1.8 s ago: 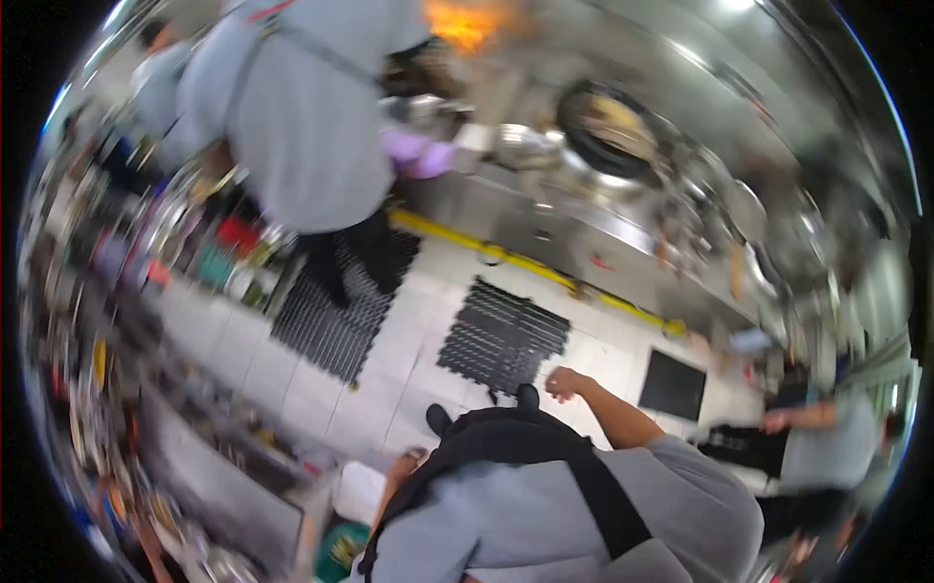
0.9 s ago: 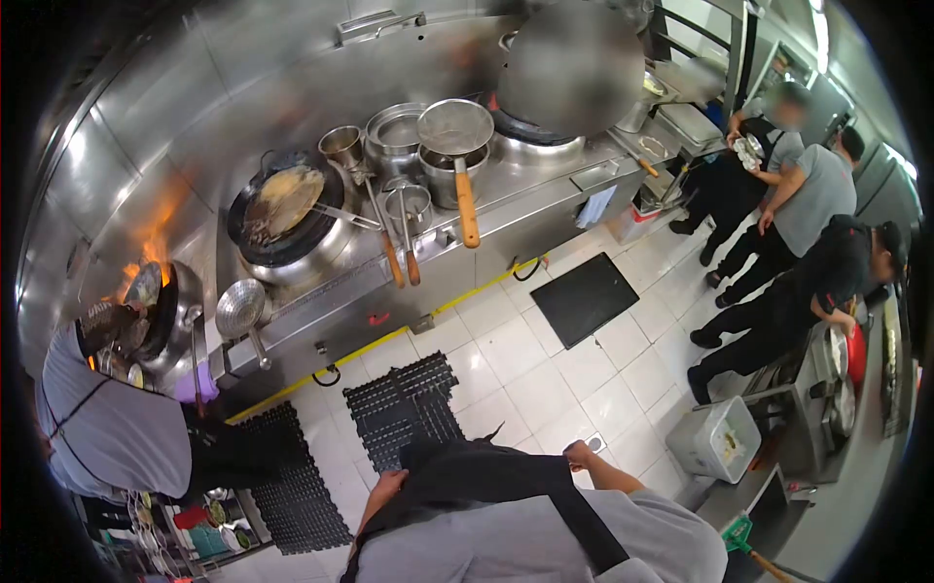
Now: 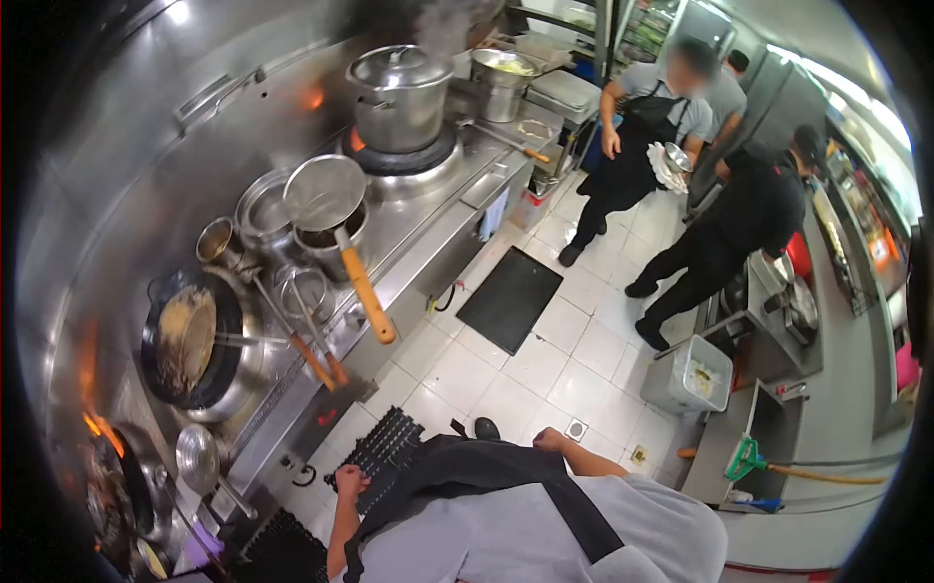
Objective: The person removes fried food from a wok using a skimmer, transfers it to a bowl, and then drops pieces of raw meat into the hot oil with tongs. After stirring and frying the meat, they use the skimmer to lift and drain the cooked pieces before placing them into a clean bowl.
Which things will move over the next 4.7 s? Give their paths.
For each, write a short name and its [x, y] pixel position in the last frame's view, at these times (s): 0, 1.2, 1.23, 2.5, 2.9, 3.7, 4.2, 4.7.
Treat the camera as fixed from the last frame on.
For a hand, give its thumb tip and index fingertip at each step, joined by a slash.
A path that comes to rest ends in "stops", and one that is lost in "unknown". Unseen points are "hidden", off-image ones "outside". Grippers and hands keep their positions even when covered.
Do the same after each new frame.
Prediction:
mesh strainer with wooden handle: [340, 233] [340, 233] [340, 233] [336, 232] [285, 260] [155, 396] [160, 401] [172, 394]
mesh skimmer with steel wire handle: [210, 338] [210, 338] [210, 338] [210, 338] [210, 338] [209, 338] [173, 318] [202, 314]
left hand: [360, 472]/[360, 467] [381, 508]/[385, 510] [380, 511]/[384, 514] [366, 288]/[381, 285] [319, 343]/[316, 332] [193, 470]/[181, 458] [194, 461]/[190, 454] [202, 444]/[200, 442]
right hand: [532, 443]/[533, 445] [520, 465]/[521, 467] [518, 466]/[519, 468] [523, 431]/[525, 433] [523, 413]/[527, 415] [264, 350]/[245, 336] [227, 305]/[211, 298] [241, 370]/[230, 356]

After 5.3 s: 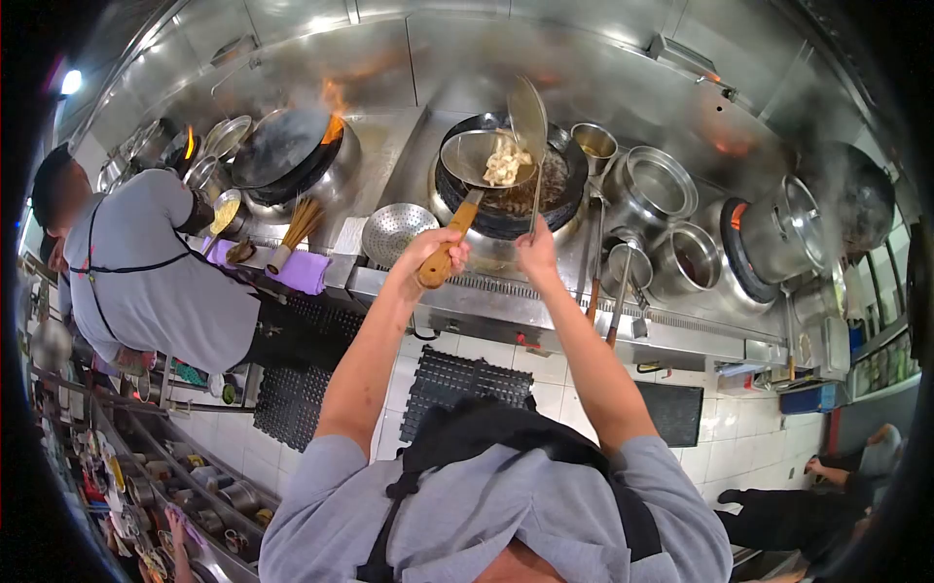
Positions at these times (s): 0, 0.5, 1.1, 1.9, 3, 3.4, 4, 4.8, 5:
mesh strainer with wooden handle: [476, 194] [476, 188] [471, 118] [442, 127] [461, 107] [468, 87] [461, 103] [469, 152] [479, 161]
mesh skimmer with steel wire handle: [536, 149] [554, 123] [560, 158] [536, 168] [531, 196] stops
steel ladle with dark wooden handle: [622, 291] [622, 291] [622, 291] [622, 291] [625, 280] [638, 247] [517, 111] [634, 282] [624, 303]
left hand: [459, 232]/[465, 235] [451, 237]/[458, 238] [439, 164]/[445, 168] [409, 178]/[414, 183] [408, 161]/[422, 165] [429, 138]/[435, 144] [437, 157]/[440, 158] [434, 210]/[437, 209] [437, 217]/[443, 215]
right hand: [525, 240]/[533, 215] [583, 229]/[582, 201] [567, 213]/[565, 201] [570, 245]/[564, 224] [598, 286]/[608, 279] [625, 295]/[637, 279] [527, 136]/[529, 139] [621, 326]/[637, 308] [612, 345]/[629, 327]

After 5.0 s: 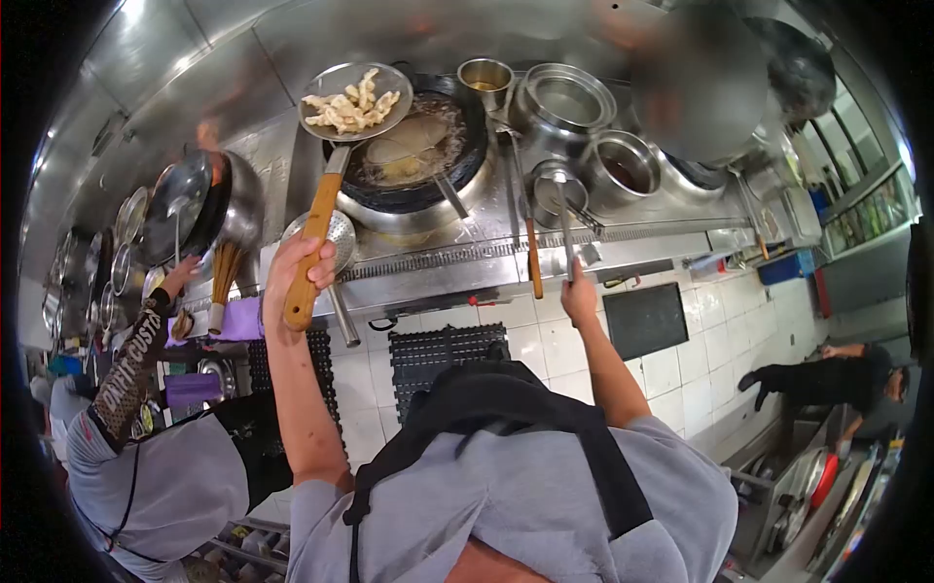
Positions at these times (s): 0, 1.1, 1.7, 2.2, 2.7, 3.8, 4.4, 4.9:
mesh strainer with wooden handle: [339, 157] [395, 159] [361, 164] [345, 165] [342, 167] [278, 180] [339, 161] [369, 167]
steel tongs: [582, 216] [562, 129] [407, 85] [415, 90] [414, 98] [356, 248] [407, 104] [393, 107]
left hand: [316, 238]/[324, 231] [400, 243]/[402, 233] [362, 244]/[366, 240] [343, 240]/[348, 238] [338, 234]/[345, 228] [283, 245]/[291, 241] [341, 233]/[349, 226] [370, 240]/[375, 237]
right hand: [566, 282]/[578, 258] [605, 153]/[596, 135] [454, 93]/[452, 88] [463, 83]/[461, 78] [455, 98]/[448, 88] [393, 245]/[388, 240] [444, 108]/[444, 101] [430, 104]/[429, 102]

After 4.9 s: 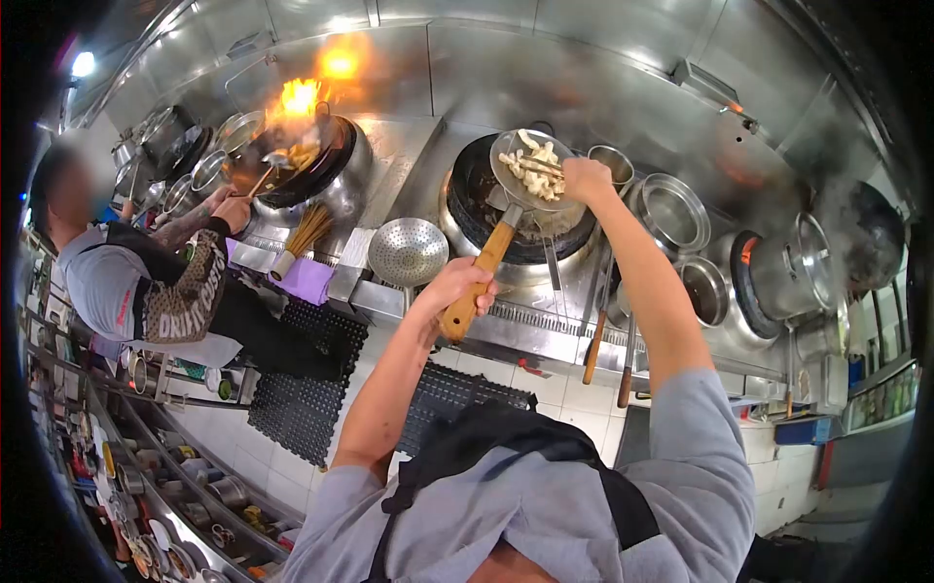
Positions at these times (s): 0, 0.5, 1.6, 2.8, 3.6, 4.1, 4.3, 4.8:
mesh strainer with wooden handle: [514, 214] [502, 206] [492, 204] [544, 203] [517, 202] [505, 181] [489, 176] [467, 180]
mesh skimmer with steel wire handle: [546, 236] [546, 236] [546, 236] [546, 236] [546, 236] [555, 217] [591, 186] [571, 223]
steel tongs: [541, 168] [566, 153] [568, 180] [685, 293] [662, 312] [653, 327] hidden hidden
left hand: [489, 275]/[491, 274] [478, 270]/[485, 263] [464, 261]/[470, 260] [497, 256]/[514, 256] [476, 264]/[487, 259] [469, 244]/[476, 242] [455, 246]/[461, 237] [451, 242]/[453, 238]
right hand: [572, 180]/[571, 177] [596, 172]/[595, 167] [594, 198]/[590, 181] [699, 321]/[699, 312] [674, 328]/[678, 327] [568, 288]/[576, 254] [625, 259]/[620, 234] [608, 264]/[605, 262]

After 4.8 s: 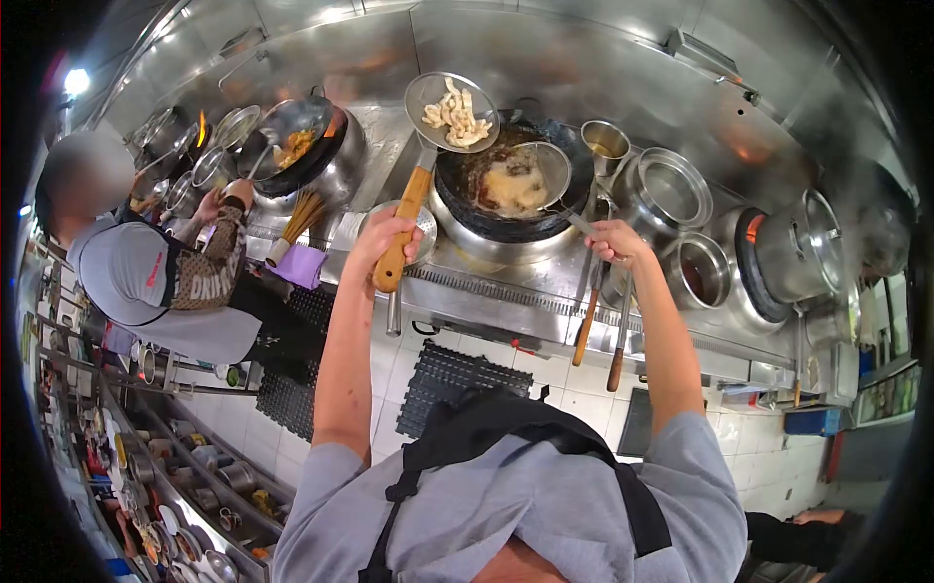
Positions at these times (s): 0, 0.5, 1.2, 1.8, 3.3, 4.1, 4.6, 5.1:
mesh strainer with wooden handle: [428, 157] [437, 168] [428, 147] [444, 177] [573, 198] [391, 174] [398, 164] [569, 194]
mesh skimmer with steel wire handle: [552, 197] [562, 192] [531, 195] [573, 186] [663, 180] [550, 134] [520, 182] [555, 200]
left hand: [414, 220]/[418, 215] [425, 222]/[424, 217] [408, 210]/[413, 204] [439, 243]/[439, 238] [547, 272]/[555, 263] [363, 265]/[377, 247] [363, 249]/[375, 236] [552, 273]/[562, 261]
right hand: [591, 238]/[587, 237] [616, 248]/[610, 245] [592, 229]/[580, 224] [636, 251]/[625, 240] [688, 273]/[687, 247] [583, 190]/[579, 174] [588, 239]/[574, 217] [619, 275]/[620, 259]

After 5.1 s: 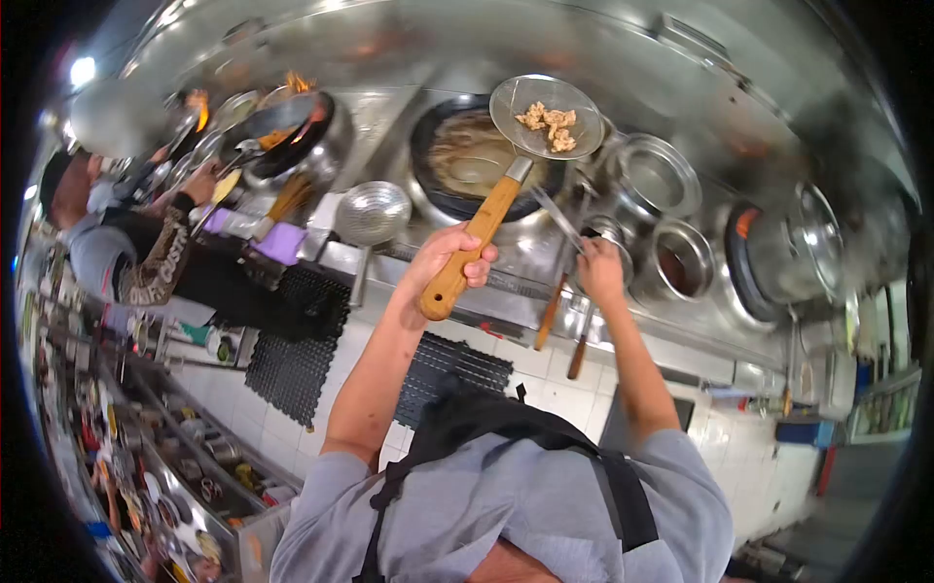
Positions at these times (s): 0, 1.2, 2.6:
mesh strainer with wooden handle: [520, 169] [535, 287] [535, 287]
mesh skimmer with steel wire handle: [511, 178] [485, 203] [485, 203]
steel mixing bowl: hidden [193, 579] [259, 558]
left hand: [475, 241]/[492, 231] [312, 451]/[311, 443] [287, 581]/[284, 570]
right hand: [582, 258]/[583, 240] [464, 443]/[470, 441] [607, 429]/[593, 436]

